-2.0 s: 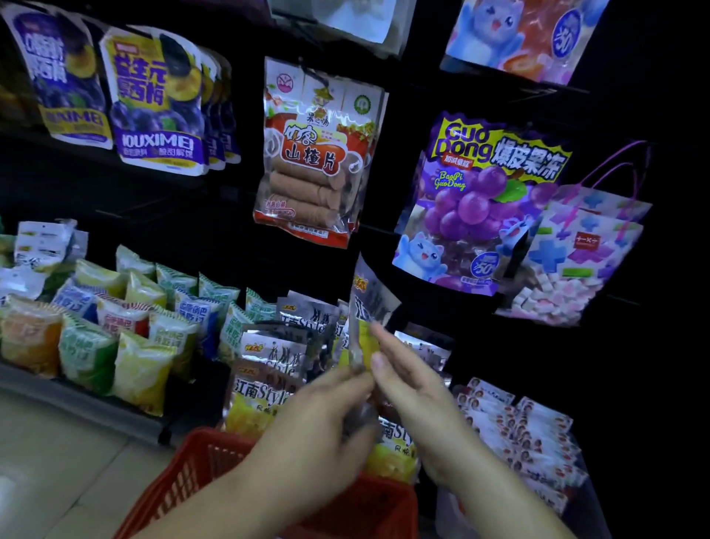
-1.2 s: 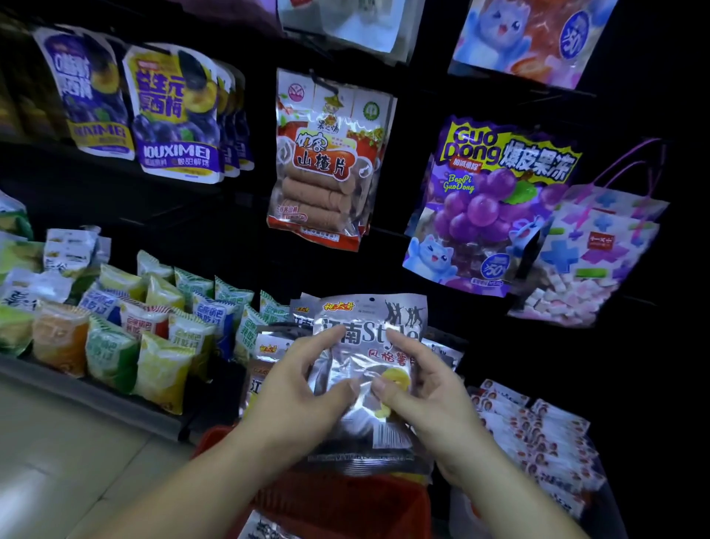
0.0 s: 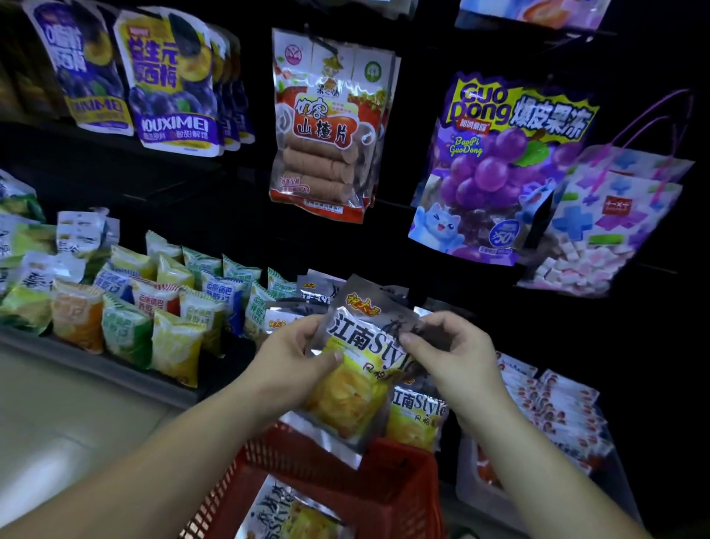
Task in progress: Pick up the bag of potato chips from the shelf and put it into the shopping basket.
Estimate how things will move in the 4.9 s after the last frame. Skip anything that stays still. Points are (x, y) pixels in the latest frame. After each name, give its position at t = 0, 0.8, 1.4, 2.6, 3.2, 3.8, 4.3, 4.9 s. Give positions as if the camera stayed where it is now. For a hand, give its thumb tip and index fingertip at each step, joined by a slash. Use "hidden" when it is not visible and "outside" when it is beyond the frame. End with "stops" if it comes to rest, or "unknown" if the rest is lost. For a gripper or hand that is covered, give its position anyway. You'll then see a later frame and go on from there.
silver and yellow potato chip bag: hidden (374, 326) (372, 328) (351, 316) (340, 364) (333, 338) (345, 334) (338, 295)
left hand: (339, 350)/(350, 331) (322, 334)/(332, 331) (347, 332)/(359, 326) (346, 308)/(343, 287) (340, 332)/(334, 296) (310, 329)/(296, 276) (317, 331)/(297, 285) (327, 349)/(326, 308)
right hand: (402, 335)/(408, 325) (362, 366)/(357, 371) (379, 310)/(385, 302) (362, 302)/(368, 300) (343, 346)/(363, 326) (350, 331)/(367, 278) (368, 316)/(399, 280) (354, 349)/(369, 293)

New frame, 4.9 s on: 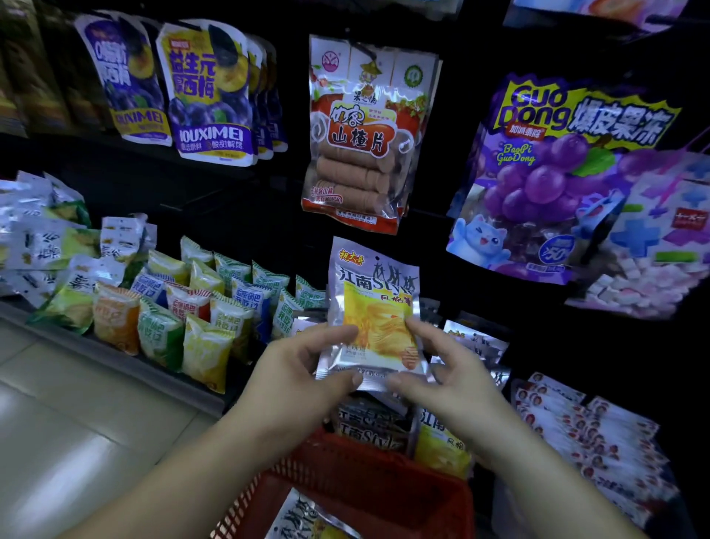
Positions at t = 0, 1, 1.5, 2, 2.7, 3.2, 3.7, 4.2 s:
silver and yellow potato chip bag: (374, 317) (390, 332) (381, 384) (378, 379) (365, 352) (389, 372) (402, 325) (382, 361)
left hand: (360, 374)/(359, 329) (362, 357)/(381, 338) (367, 358)/(359, 326) (354, 349)/(308, 281) (386, 368)/(382, 346) (360, 385)/(371, 382) (362, 330)/(363, 311) (361, 345)/(374, 332)
right hand: (389, 375)/(406, 313) (407, 347)/(433, 294) (392, 365)/(397, 334) (392, 372)/(404, 308) (379, 388)/(380, 332) (400, 359)/(437, 296) (424, 318)/(437, 319) (395, 363)/(394, 356)

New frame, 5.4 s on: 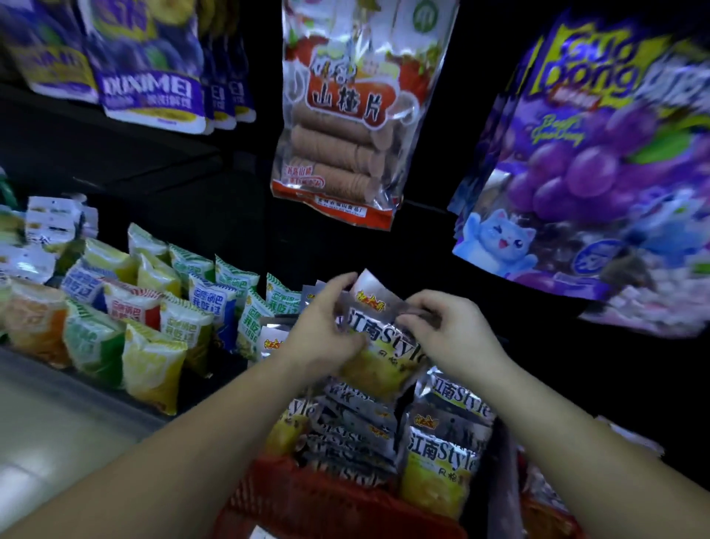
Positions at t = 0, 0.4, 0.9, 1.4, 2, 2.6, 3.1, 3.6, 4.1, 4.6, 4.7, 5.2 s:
silver and yellow potato chip bag: (379, 342) (396, 381) (382, 393) (386, 378) (379, 409) (367, 428) (363, 411) (366, 433) (420, 345) (367, 367) (365, 372) hidden
left hand: (369, 333)/(360, 274) (382, 335)/(347, 266) (357, 387)/(349, 320) (362, 467)/(349, 330) (352, 394)/(346, 371) (349, 403)/(343, 339) (395, 406)/(360, 329) (341, 403)/(320, 406) (331, 352)/(334, 318) (336, 361)/(349, 361) (331, 362)/(345, 363) (352, 342)/(360, 328)
right hand: (400, 314)/(401, 316) (398, 384)/(440, 359) (394, 423)/(410, 337) (394, 458)/(402, 343) (388, 407)/(404, 327) (385, 412)/(394, 360) (383, 415)/(370, 371) (401, 408)/(429, 359) (427, 328)/(449, 320) (384, 367)/(382, 367) (386, 374)/(381, 374) (389, 320)/(400, 297)

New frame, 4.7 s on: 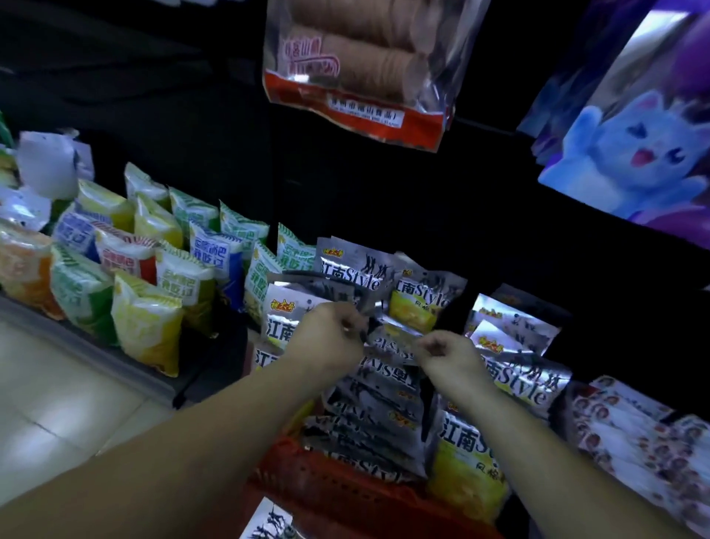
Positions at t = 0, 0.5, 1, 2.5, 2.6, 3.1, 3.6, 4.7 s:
silver and yellow potato chip bag: (420, 302) (413, 299) (435, 269) outside outside outside (512, 479) (543, 439)
left hand: (349, 331)/(366, 333) (375, 308)/(386, 292) (368, 298)/(379, 286) (489, 457)/(468, 317) (495, 468)/(477, 316) (366, 368)/(322, 238) (448, 472)/(383, 293) outside
right hand: (416, 348)/(410, 348) (421, 283)/(437, 256) (472, 263)/(470, 263) (508, 432)/(537, 369) (525, 430)/(556, 341) (514, 440)/(691, 256) (529, 410)/(610, 313) (499, 440)/(511, 370)

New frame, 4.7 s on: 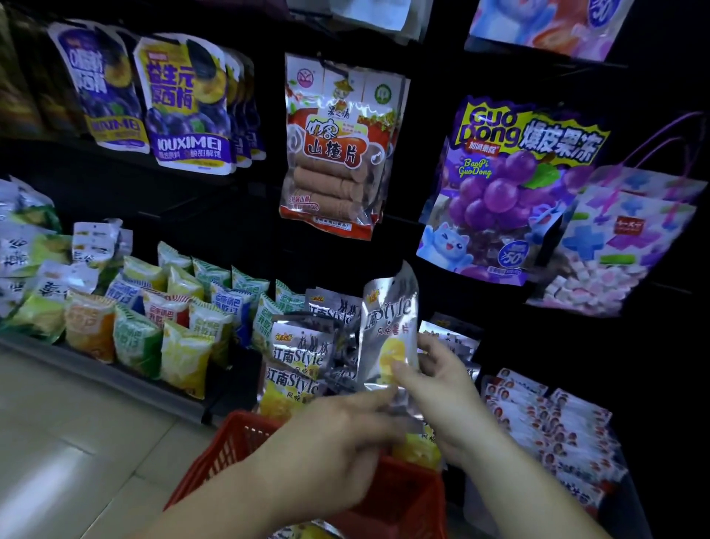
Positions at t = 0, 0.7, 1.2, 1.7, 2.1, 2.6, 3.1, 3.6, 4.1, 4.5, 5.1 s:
silver and yellow potato chip bag: (389, 345) (363, 398) (366, 403) (358, 355) (362, 334) (370, 352) (369, 395) (382, 303) (370, 314) (370, 349) (366, 348)
left hand: (378, 428)/(412, 432) (350, 367)/(346, 328) (337, 358)/(333, 307) (344, 357)/(315, 300) (341, 386)/(332, 320) (347, 358)/(331, 348) (358, 383)/(360, 348) (357, 318)/(367, 303) (351, 358)/(352, 350) (332, 380)/(348, 370) (344, 355)/(354, 359)
right hand: (388, 360)/(393, 335) (372, 372)/(381, 331) (380, 362)/(385, 332) (377, 370)/(394, 319) (381, 366)/(387, 331) (381, 362)/(380, 341) (376, 380)/(385, 360) (396, 302)/(405, 278) (389, 312)/(386, 314) (389, 352)/(379, 346) (381, 345)/(376, 349)

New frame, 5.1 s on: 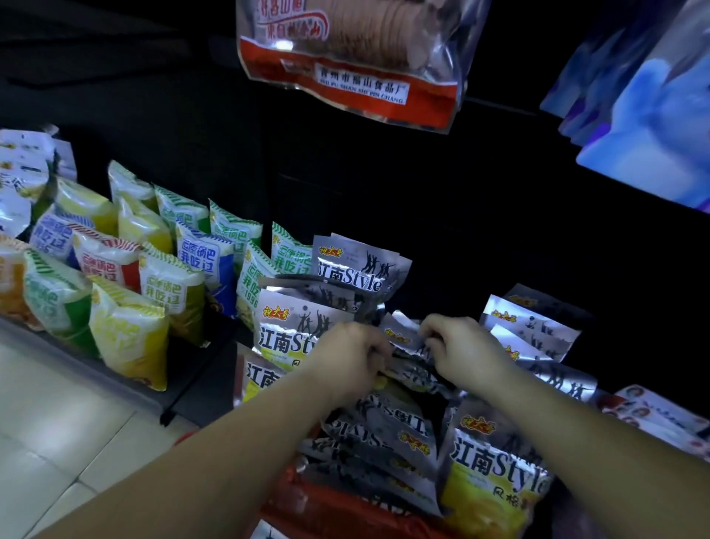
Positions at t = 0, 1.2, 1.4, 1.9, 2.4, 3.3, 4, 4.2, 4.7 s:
silver and yellow potato chip bag: (491, 478) (491, 478) (491, 478) (491, 478) (491, 478) (482, 470) (548, 512) outside outside
row of silver potato chip bags: (379, 439) (381, 443) (384, 427) (391, 411) (393, 413) (398, 409) hidden hidden hidden
left hand: (370, 350)/(386, 357) (367, 430)/(357, 420) (384, 382)/(381, 380) (384, 355)/(394, 316) (397, 354)/(404, 331) (463, 430)/(463, 418) (546, 482)/(504, 487) unknown
right hand: (431, 335)/(422, 342) (403, 425)/(400, 413) (442, 377)/(434, 369) (447, 311)/(436, 308) (443, 319)/(437, 291) (533, 448)/(539, 409) outside unknown

